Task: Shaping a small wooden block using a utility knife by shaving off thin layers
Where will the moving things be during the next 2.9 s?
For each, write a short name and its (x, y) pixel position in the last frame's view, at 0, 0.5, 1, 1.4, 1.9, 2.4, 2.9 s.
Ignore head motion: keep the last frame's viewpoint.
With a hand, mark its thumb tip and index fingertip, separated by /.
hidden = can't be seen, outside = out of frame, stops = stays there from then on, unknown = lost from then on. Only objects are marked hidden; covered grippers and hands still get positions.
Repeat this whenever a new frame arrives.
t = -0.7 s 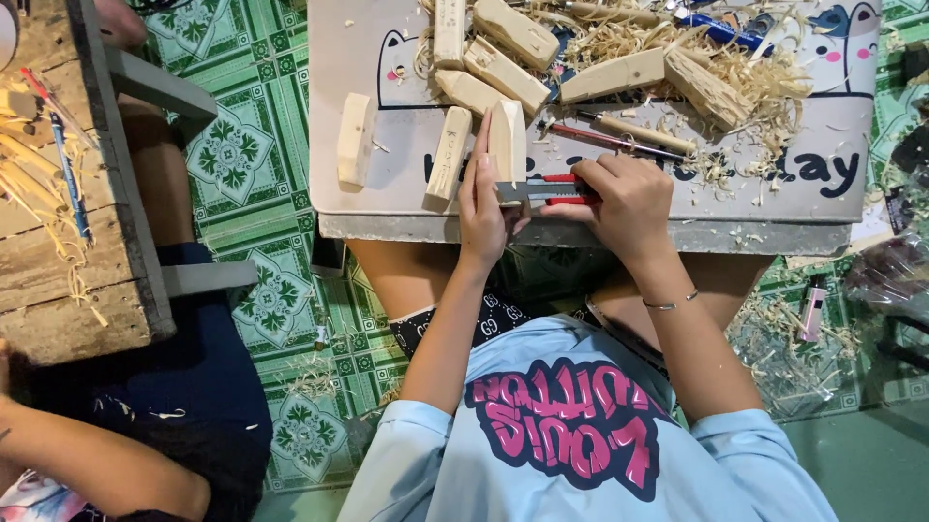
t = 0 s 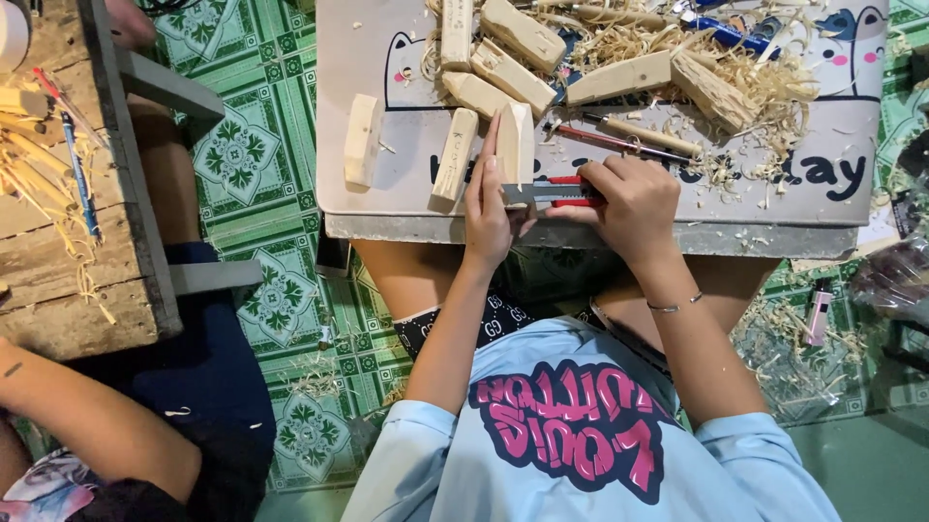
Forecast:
pale wooden block: (515, 155) (518, 155) (527, 155) (532, 173) (537, 201) (523, 198) (534, 199)
red utility knife: (569, 191) (570, 191) (576, 196) (579, 206) (595, 182) (666, 165) (592, 246)
red and black pen: (621, 145) (621, 145) (621, 145) (621, 145) (621, 145) (648, 133) (658, 129)
thin wooden stick tool: (652, 136) (652, 136) (652, 136) (652, 136) (652, 136) (670, 123) (678, 119)
left hand: (488, 159)/(494, 104) (488, 157)/(495, 104) (499, 160)/(501, 113) (506, 170)/(516, 125) (527, 222)/(534, 180) (504, 207)/(494, 148) (512, 203)/(516, 145)
right hand: (549, 209)/(585, 176) (549, 211)/(588, 179) (555, 218)/(594, 184) (560, 224)/(597, 190) (589, 187)/(619, 176) (662, 180)/(668, 155) (578, 264)/(602, 228)

